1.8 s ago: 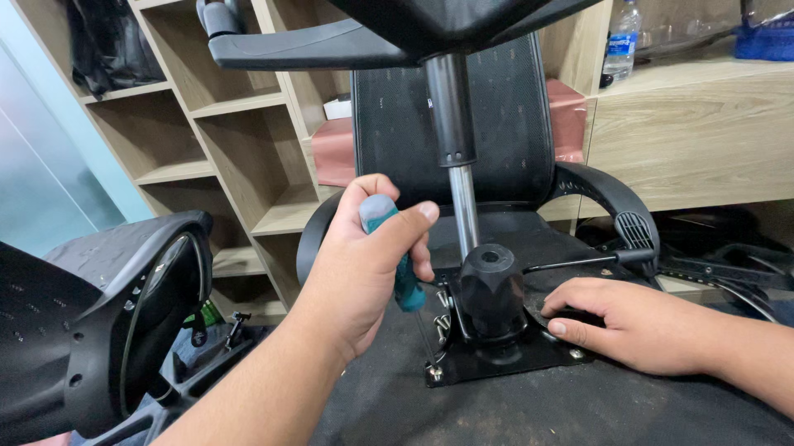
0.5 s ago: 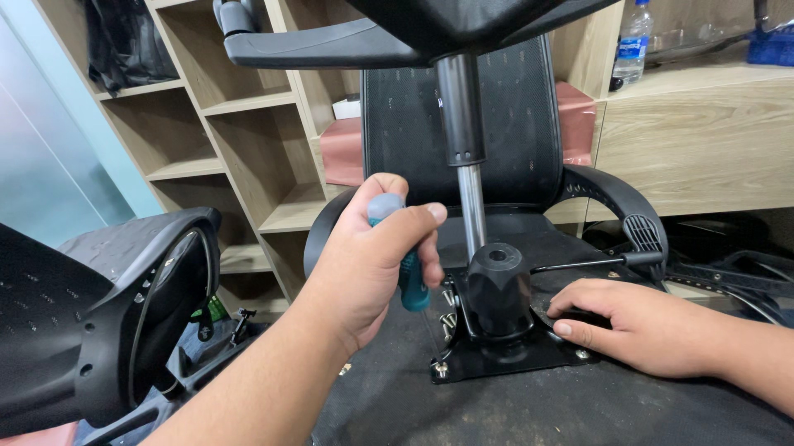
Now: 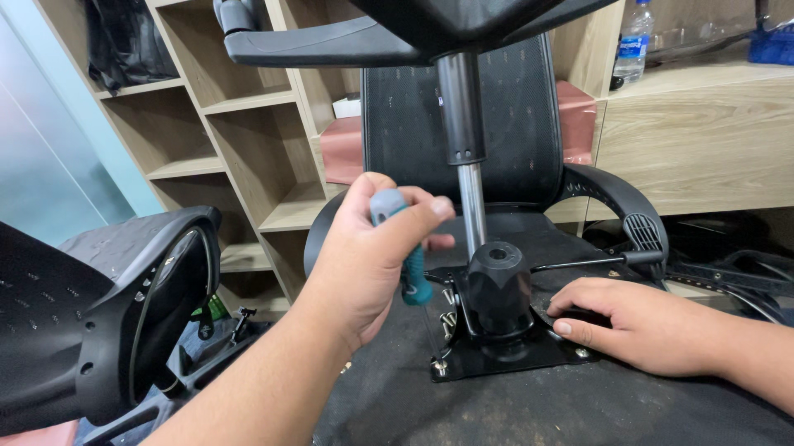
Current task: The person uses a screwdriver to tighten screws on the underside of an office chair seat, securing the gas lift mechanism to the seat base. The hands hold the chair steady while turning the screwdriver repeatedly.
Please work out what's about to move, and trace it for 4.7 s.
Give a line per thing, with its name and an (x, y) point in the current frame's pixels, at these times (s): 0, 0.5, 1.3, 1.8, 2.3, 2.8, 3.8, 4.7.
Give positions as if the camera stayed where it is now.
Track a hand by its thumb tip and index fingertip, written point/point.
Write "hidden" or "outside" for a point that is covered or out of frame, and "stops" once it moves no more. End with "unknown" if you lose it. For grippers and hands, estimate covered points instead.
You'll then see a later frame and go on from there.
left hand: (436, 206)/(407, 203) (395, 181)/(421, 191) (438, 193)/(409, 191) (441, 199)/(414, 195) (396, 161)/(438, 170) (416, 176)/(415, 183) (424, 181)/(427, 192) (431, 190)/(403, 198)

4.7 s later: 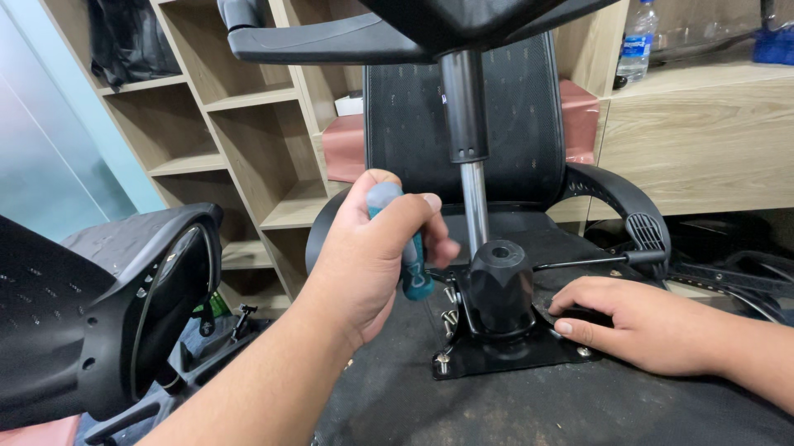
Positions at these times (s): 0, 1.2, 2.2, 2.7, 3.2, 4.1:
teal and grey screwdriver: (414, 278) (439, 239) (429, 259) (429, 262) (428, 264) (443, 266)
left hand: (436, 187)/(407, 196) (422, 177)/(420, 156) (425, 191)/(421, 172) (427, 196)/(421, 175) (452, 214)/(422, 147) (465, 206)/(451, 161)

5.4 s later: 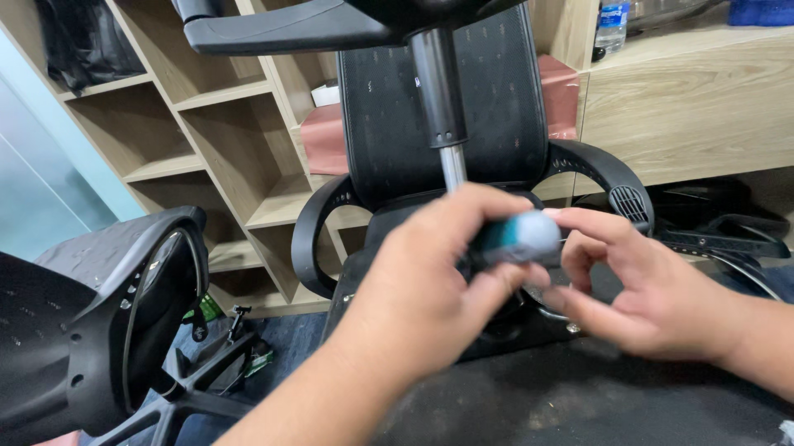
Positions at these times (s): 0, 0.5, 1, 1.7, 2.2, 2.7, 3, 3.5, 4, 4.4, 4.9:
teal and grey screwdriver: (494, 245) (501, 290) (508, 276) (504, 257) (505, 258) (504, 258) (505, 259) (594, 177) (636, 215) (623, 226) (625, 228)
left hand: (531, 273)/(515, 213) (525, 326)/(539, 227) (436, 351)/(438, 328) (443, 364)/(423, 362) (432, 333)/(429, 328) (424, 326)/(441, 315) (419, 326)/(438, 315) (416, 312)/(432, 307) (440, 309)/(454, 253) (458, 310)/(468, 234) (455, 312)/(467, 236)
right hand: (550, 308)/(536, 220) (556, 335)/(551, 267) (587, 273)/(590, 236) (588, 269)/(598, 228) (589, 270)/(603, 229) (586, 271)/(597, 230) (591, 271)/(600, 231) (707, 138)/(708, 115) (685, 135)/(668, 117) (660, 156)/(645, 132) (659, 153)/(644, 131)

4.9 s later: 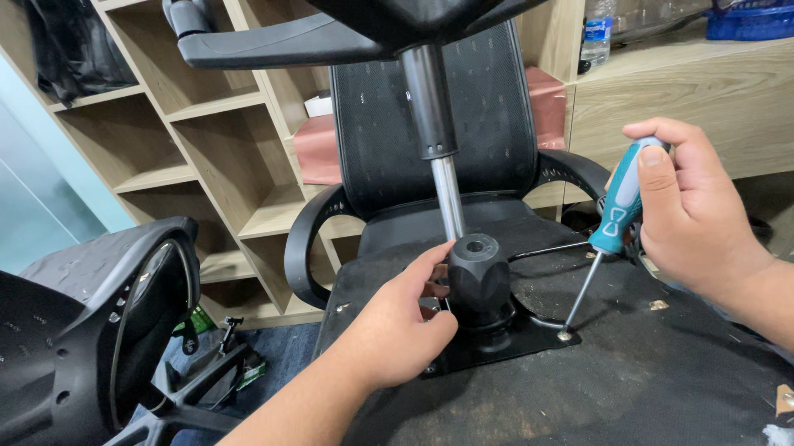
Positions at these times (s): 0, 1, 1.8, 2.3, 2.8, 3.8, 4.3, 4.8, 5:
teal and grey screwdriver: (610, 233) (582, 244) (581, 241) (574, 241) (564, 246) (578, 248) (584, 243) stops
left hand: (446, 318)/(457, 242) (463, 317)/(464, 244) (493, 291)/(468, 243) (491, 294)/(465, 239) (487, 295)/(464, 242) (491, 293)/(467, 241) stops
right hand: (640, 161)/(626, 139) (565, 191)/(568, 180) (591, 181)/(563, 170) (565, 188)/(561, 161) (562, 208)/(536, 162) (573, 201)/(558, 176) (589, 189)/(546, 156) (589, 189)/(558, 159) (575, 201)/(585, 171)

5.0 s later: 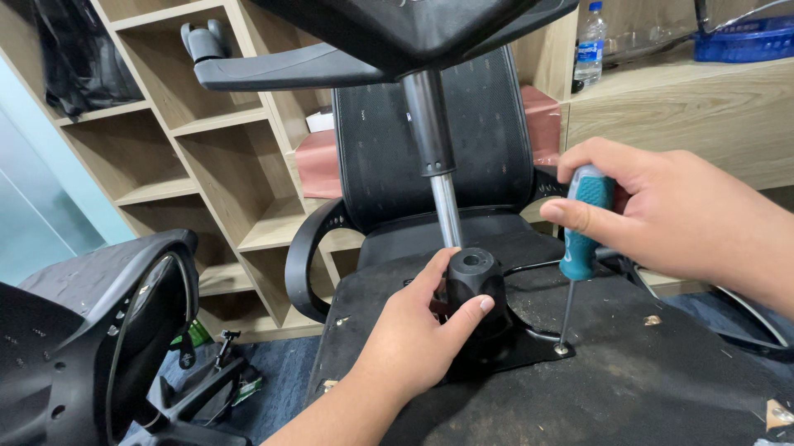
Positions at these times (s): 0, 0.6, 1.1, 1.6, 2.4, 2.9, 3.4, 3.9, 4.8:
right hand: (562, 218)/(572, 189) (559, 211)/(555, 192) (568, 226)/(551, 193) (552, 220)/(563, 198) (588, 229)/(540, 213) (554, 227)/(559, 205) (574, 205)/(563, 214) (554, 202)/(564, 216) (553, 198)/(565, 216)

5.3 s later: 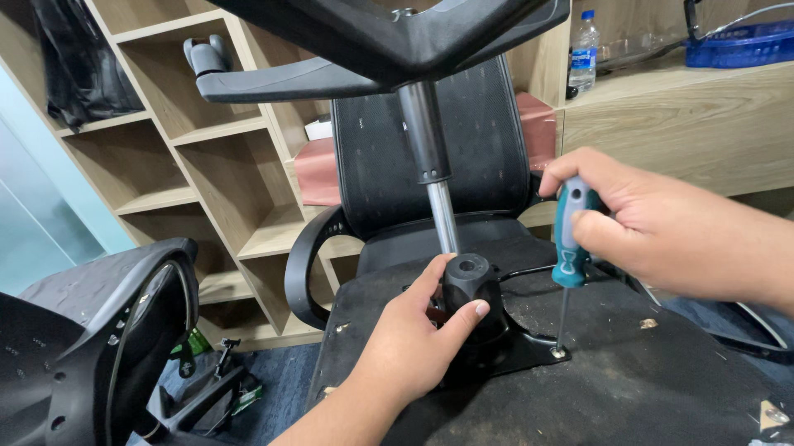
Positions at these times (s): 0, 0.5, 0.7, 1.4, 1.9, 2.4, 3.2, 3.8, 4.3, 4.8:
teal and grey screwdriver: (569, 265) (581, 267) (580, 269) (575, 268) (583, 263) (573, 272) (585, 269) (576, 268) (587, 264) (577, 269)
right hand: (587, 225)/(560, 204) (562, 221)/(582, 213) (568, 226)/(574, 210) (563, 208)/(562, 212) (567, 206)/(588, 213) (574, 226)/(554, 223) (570, 208)/(592, 225) (570, 213)/(545, 204) (570, 218)/(578, 208) (574, 223)/(564, 212)

